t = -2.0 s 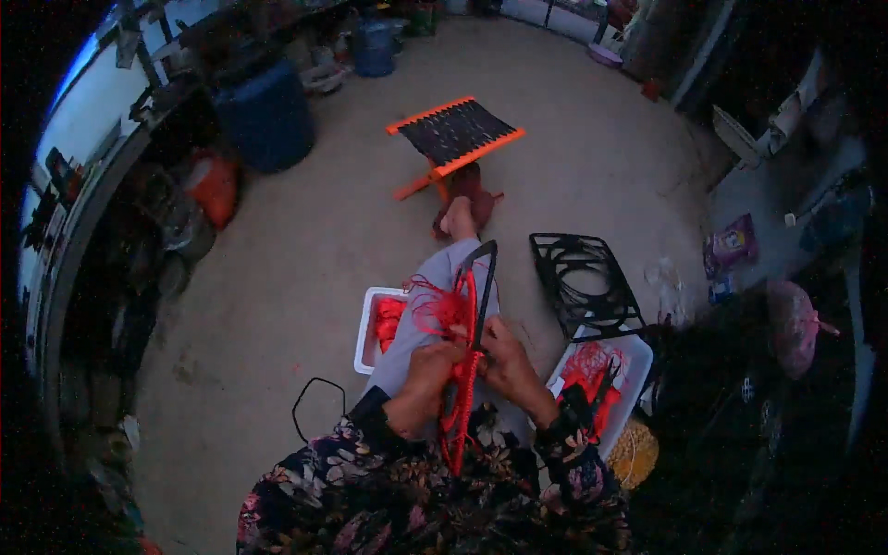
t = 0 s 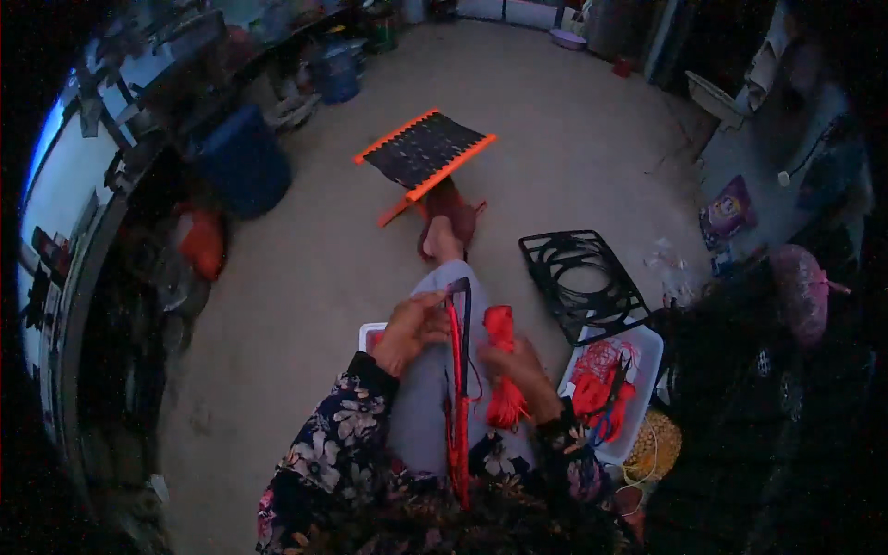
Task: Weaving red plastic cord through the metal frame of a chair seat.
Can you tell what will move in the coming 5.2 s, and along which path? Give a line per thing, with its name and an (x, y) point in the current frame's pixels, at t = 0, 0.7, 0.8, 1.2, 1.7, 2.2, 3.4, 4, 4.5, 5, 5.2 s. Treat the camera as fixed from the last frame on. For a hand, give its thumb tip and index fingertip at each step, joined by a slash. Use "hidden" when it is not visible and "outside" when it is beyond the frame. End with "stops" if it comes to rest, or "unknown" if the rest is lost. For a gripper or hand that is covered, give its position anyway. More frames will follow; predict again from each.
black seat frame partly woven with red cord: (459, 388) (457, 390) (463, 400) (462, 404) (457, 391) (470, 389) (488, 386) (495, 382) stops
bundle of red plastic cord: (504, 365) (533, 371) (553, 384) (572, 424) (655, 441) (754, 420) (532, 418) (552, 413) (556, 411) (556, 413) (565, 415)
left hand: (440, 296)/(447, 301) (445, 280)/(450, 274) (453, 285)/(457, 276) (451, 324)/(456, 308) (449, 365)/(450, 352) (456, 371)/(464, 362) (467, 394)/(478, 387) (467, 391)/(483, 388) (467, 388)/(487, 390) (467, 391)/(485, 383) (464, 389)/(484, 382)
right hand: (487, 353)/(490, 351) (519, 362)/(525, 367) (537, 378)/(541, 381) (552, 420)/(554, 422) (687, 448)/(683, 441) (782, 417)/(780, 385) (505, 418)/(519, 404) (533, 418)/(544, 402) (539, 409)/(550, 405) (541, 416)/(551, 414) (552, 410)/(562, 410)

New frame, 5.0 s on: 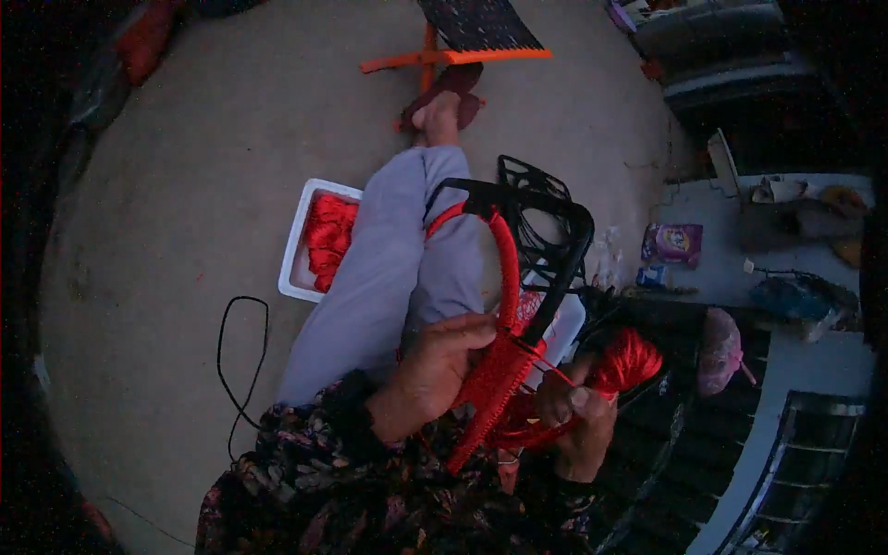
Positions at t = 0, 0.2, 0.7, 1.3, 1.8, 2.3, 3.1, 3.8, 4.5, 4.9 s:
black seat frame partly woven with red cord: (504, 326) (504, 327) (507, 325) (502, 324) (493, 323) (490, 322) (500, 346) (494, 362) stops
bundle of red plastic cord: (590, 388) (588, 390) (586, 376) (542, 390) (582, 399) (572, 398) (621, 345) (445, 293) (458, 294) (494, 296)
left hand: (485, 331)/(504, 326) (486, 328)/(509, 327) (500, 334)/(524, 325) (507, 351)/(524, 328) (479, 314)/(503, 331) (477, 316)/(495, 330) (546, 323)/(535, 312) (424, 283)/(424, 293) (454, 277)/(447, 269) (513, 306)/(499, 310)
right hand: (582, 390)/(576, 385) (583, 383)/(578, 381) (593, 364)/(588, 376) (538, 383)/(514, 374) (575, 400)/(578, 398) (562, 408)/(548, 376) (608, 339)/(607, 326) (426, 316)/(432, 284) (511, 310)/(530, 292) (466, 316)/(491, 268)

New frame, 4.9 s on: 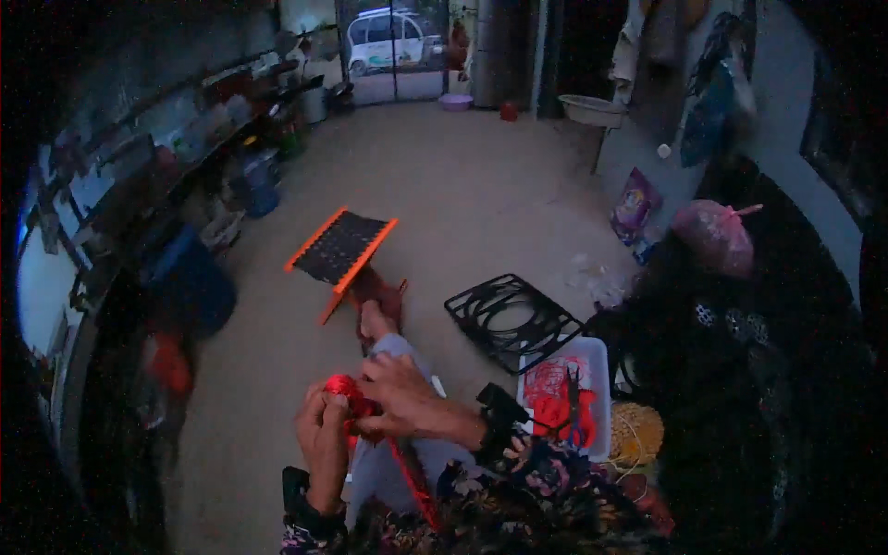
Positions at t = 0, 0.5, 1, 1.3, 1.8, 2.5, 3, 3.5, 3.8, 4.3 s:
black seat frame partly woven with red cord: (401, 455) (401, 455) (401, 455) (401, 455) (388, 430) (387, 425) (383, 426) (381, 426) stops
bundle of red plastic cord: (352, 402) (472, 368) (617, 391) (489, 420) (494, 419) (493, 413) (479, 421) (490, 423) (481, 421) (480, 419)
left hand: (338, 400)/(346, 406) (322, 388)/(333, 390) (362, 377)/(364, 378) (368, 450)/(376, 453) (394, 428)/(415, 424) (396, 421)/(407, 415) stops
right hand: (364, 422)/(358, 391) (505, 332)/(482, 342) (608, 394)/(609, 386) (478, 419)/(478, 410) (490, 411)/(495, 405) (478, 414)/(481, 401) (460, 427)/(470, 396) (479, 428)/(486, 402) (469, 425)/(477, 395) (469, 420)/(479, 406)

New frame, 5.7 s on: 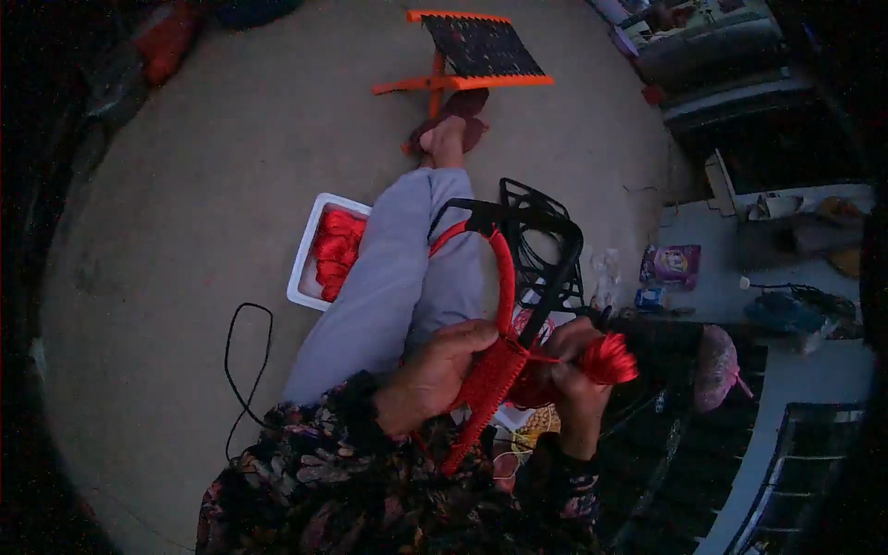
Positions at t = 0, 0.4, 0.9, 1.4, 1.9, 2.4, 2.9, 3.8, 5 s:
black seat frame partly woven with red cord: (501, 333) (502, 333) (505, 335) (505, 335) (511, 335) (505, 334) (503, 334) (499, 335) (408, 295)
bundle of red plastic cord: (574, 372) (577, 372) (578, 365) (577, 370) (579, 378) (578, 384) (571, 382) (563, 385) (463, 278)
left hand: (487, 330)/(504, 332) (485, 328)/(505, 331) (489, 329)/(508, 331) (496, 336)/(514, 336) (502, 336)/(522, 353) (494, 339)/(506, 334) (487, 333)/(509, 335) (484, 344)/(501, 341) (399, 303)/(401, 323)
right hand: (551, 368)/(564, 342) (560, 373)/(560, 350) (560, 365)/(566, 346) (562, 368)/(568, 355) (556, 372)/(565, 361) (559, 374)/(568, 362) (552, 374)/(561, 357) (537, 376)/(549, 368) (441, 291)/(465, 246)

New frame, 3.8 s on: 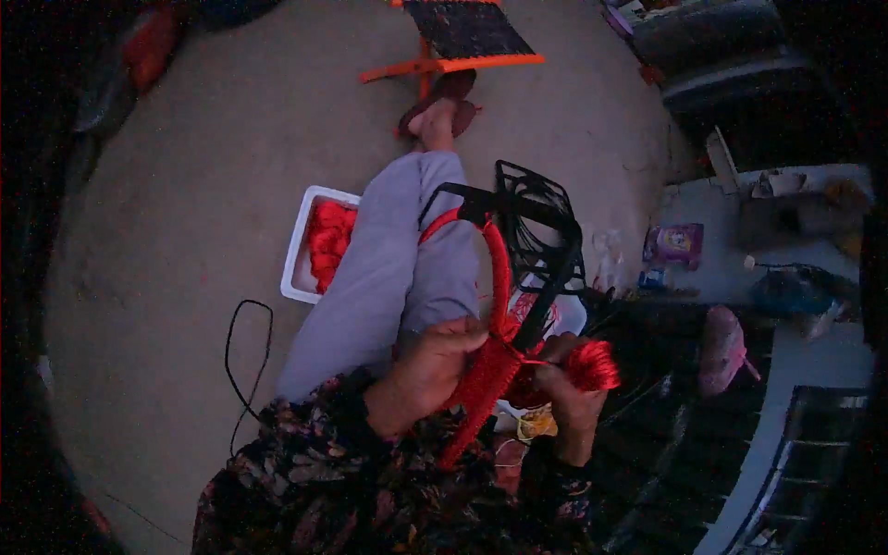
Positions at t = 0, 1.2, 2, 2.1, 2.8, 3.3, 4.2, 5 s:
black seat frame partly woven with red cord: (497, 325) (398, 286) (393, 288) (395, 288) (416, 304) (410, 312) (445, 317) (484, 327)
bundle of red plastic cord: (566, 376) (456, 266) (453, 316) (470, 318) (525, 360) (462, 323) (483, 331) (548, 350)
left hand: (480, 335)/(499, 331) (388, 296)/(392, 316) (366, 294)/(401, 318) (372, 293)/(406, 311) (402, 313)/(426, 317) (390, 318)/(416, 320) (431, 310)/(444, 297) (471, 317)/(493, 315)
right hand: (538, 367)/(551, 357) (432, 281)/(456, 232) (438, 334)/(442, 304) (454, 340)/(456, 317) (498, 379)/(504, 371) (443, 326)/(452, 302) (464, 322)/(465, 329) (532, 333)/(543, 325)

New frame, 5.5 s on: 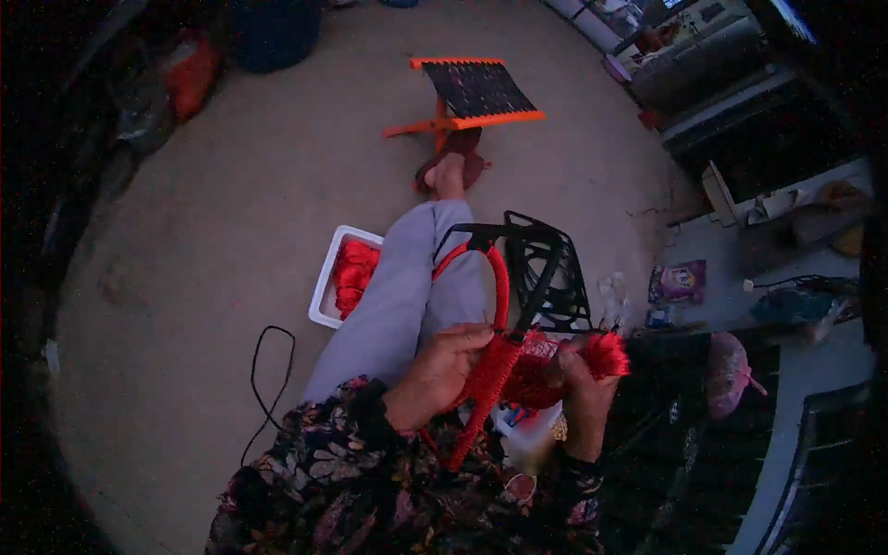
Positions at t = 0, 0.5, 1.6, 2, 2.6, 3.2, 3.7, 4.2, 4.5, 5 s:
black seat frame partly woven with red cord: (497, 340) (495, 338) (501, 339) (504, 338) (496, 339) (490, 342) (491, 336) (484, 335) (506, 346) (520, 344)
bundle of red plastic cord: (572, 369) (573, 366) (582, 372) (605, 382) (598, 403) (562, 437) (591, 417) (599, 404) (588, 406) (584, 410)
left hand: (483, 331)/(499, 329) (484, 333)/(497, 335) (490, 328)/(509, 338) (492, 331)/(510, 337) (510, 352)/(522, 353) (503, 356)/(505, 373) (477, 317)/(483, 314) (476, 334)/(480, 327) (500, 354)/(512, 348) (524, 356)/(537, 357)
right hand: (559, 357)/(568, 350) (565, 356)/(568, 347) (582, 357)/(585, 358) (623, 362)/(624, 357) (610, 393)/(614, 394) (554, 433)/(563, 428) (593, 411)/(592, 410) (615, 398)/(609, 397) (615, 390)/(612, 388) (605, 389)/(602, 390)

